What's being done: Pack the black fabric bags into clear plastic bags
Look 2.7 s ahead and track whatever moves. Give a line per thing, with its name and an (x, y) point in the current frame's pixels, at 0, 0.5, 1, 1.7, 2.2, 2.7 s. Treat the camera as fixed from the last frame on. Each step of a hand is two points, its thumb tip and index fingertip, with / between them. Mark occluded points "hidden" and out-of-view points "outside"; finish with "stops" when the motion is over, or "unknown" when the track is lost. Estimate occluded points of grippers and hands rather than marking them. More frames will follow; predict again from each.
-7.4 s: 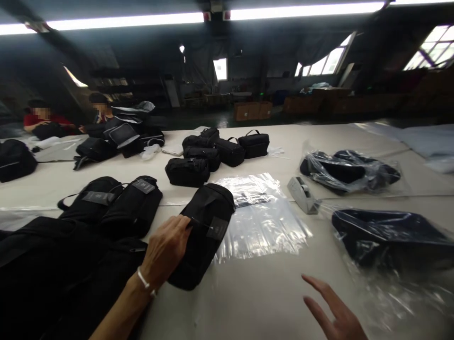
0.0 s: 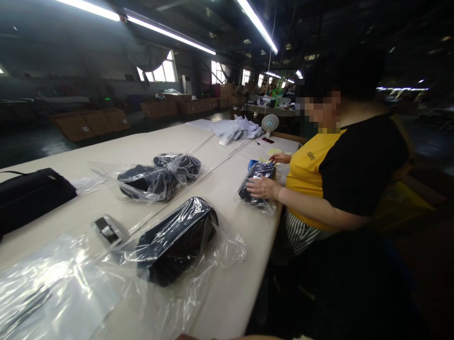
clear plastic bag: (46, 293) (46, 293) (46, 293) (46, 293) outside outside

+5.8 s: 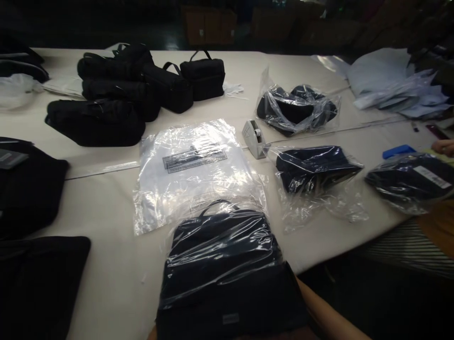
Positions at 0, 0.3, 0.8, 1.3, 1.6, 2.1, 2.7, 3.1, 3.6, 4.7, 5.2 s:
black fabric bag: hidden (230, 273) (229, 257) (225, 244) (222, 248) (220, 251) (219, 239) (219, 238) (220, 251) (215, 234) (218, 234)
clear plastic bag: hidden (230, 270) (230, 270) (225, 257) (222, 254) (223, 257) (219, 246) (221, 248) (218, 262) (214, 245) (218, 245)

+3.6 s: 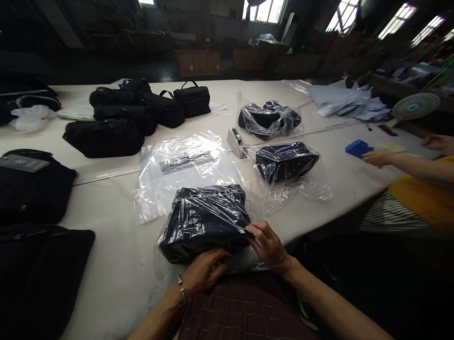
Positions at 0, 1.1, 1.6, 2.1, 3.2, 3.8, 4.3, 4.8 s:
left hand: (223, 268)/(231, 258) (203, 251)/(212, 247) (207, 266)/(213, 261) (181, 270)/(190, 257) (124, 306)/(145, 290) (160, 301)/(161, 294) (204, 277)/(209, 257) (193, 266)/(197, 264)
right hand: (252, 236)/(245, 228) (221, 235)/(215, 232) (217, 263)/(208, 250) (219, 251)/(215, 254) (212, 256)/(210, 259) (216, 271)/(210, 251) (222, 251)/(218, 255) (220, 284)/(210, 253)

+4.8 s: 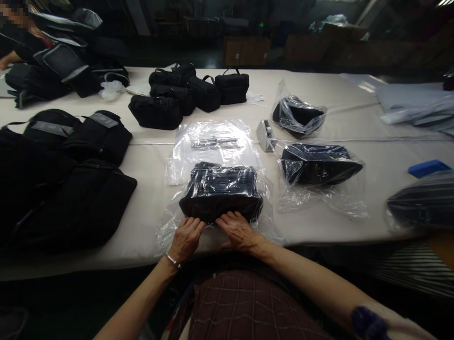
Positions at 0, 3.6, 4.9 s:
black fabric bag: (222, 194) (223, 203) (222, 207)
right hand: (219, 249)/(216, 223) (275, 192)/(276, 195) (225, 215)/(218, 192)

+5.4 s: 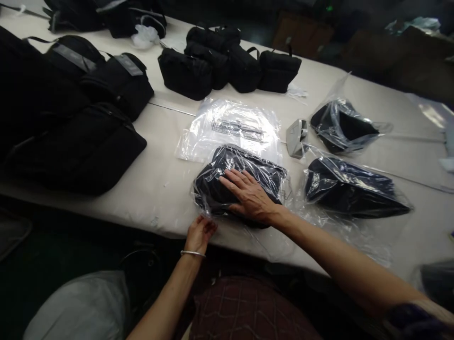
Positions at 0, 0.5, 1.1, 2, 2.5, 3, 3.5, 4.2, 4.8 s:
black fabric bag: (238, 187) (238, 190) (239, 190) (232, 191) (228, 190) (235, 193) stops
clear plastic bag: (238, 194) (235, 198) (236, 198) (228, 198) (227, 197) (232, 199) stops
left hand: (211, 219)/(205, 219) (233, 244)/(243, 236) (235, 227)/(238, 228) (233, 228)/(235, 230) (232, 224)/(231, 229) (238, 228)/(233, 229) (191, 220)/(195, 223) (214, 178)/(216, 165) (233, 148)/(233, 151)
right hand: (231, 205)/(220, 180) (231, 213)/(222, 184) (236, 215)/(223, 192) (270, 236)/(262, 233) (320, 247)/(311, 246) (263, 251)/(261, 227) (264, 227)/(258, 229) (243, 236)/(238, 233) (233, 237)/(234, 234)

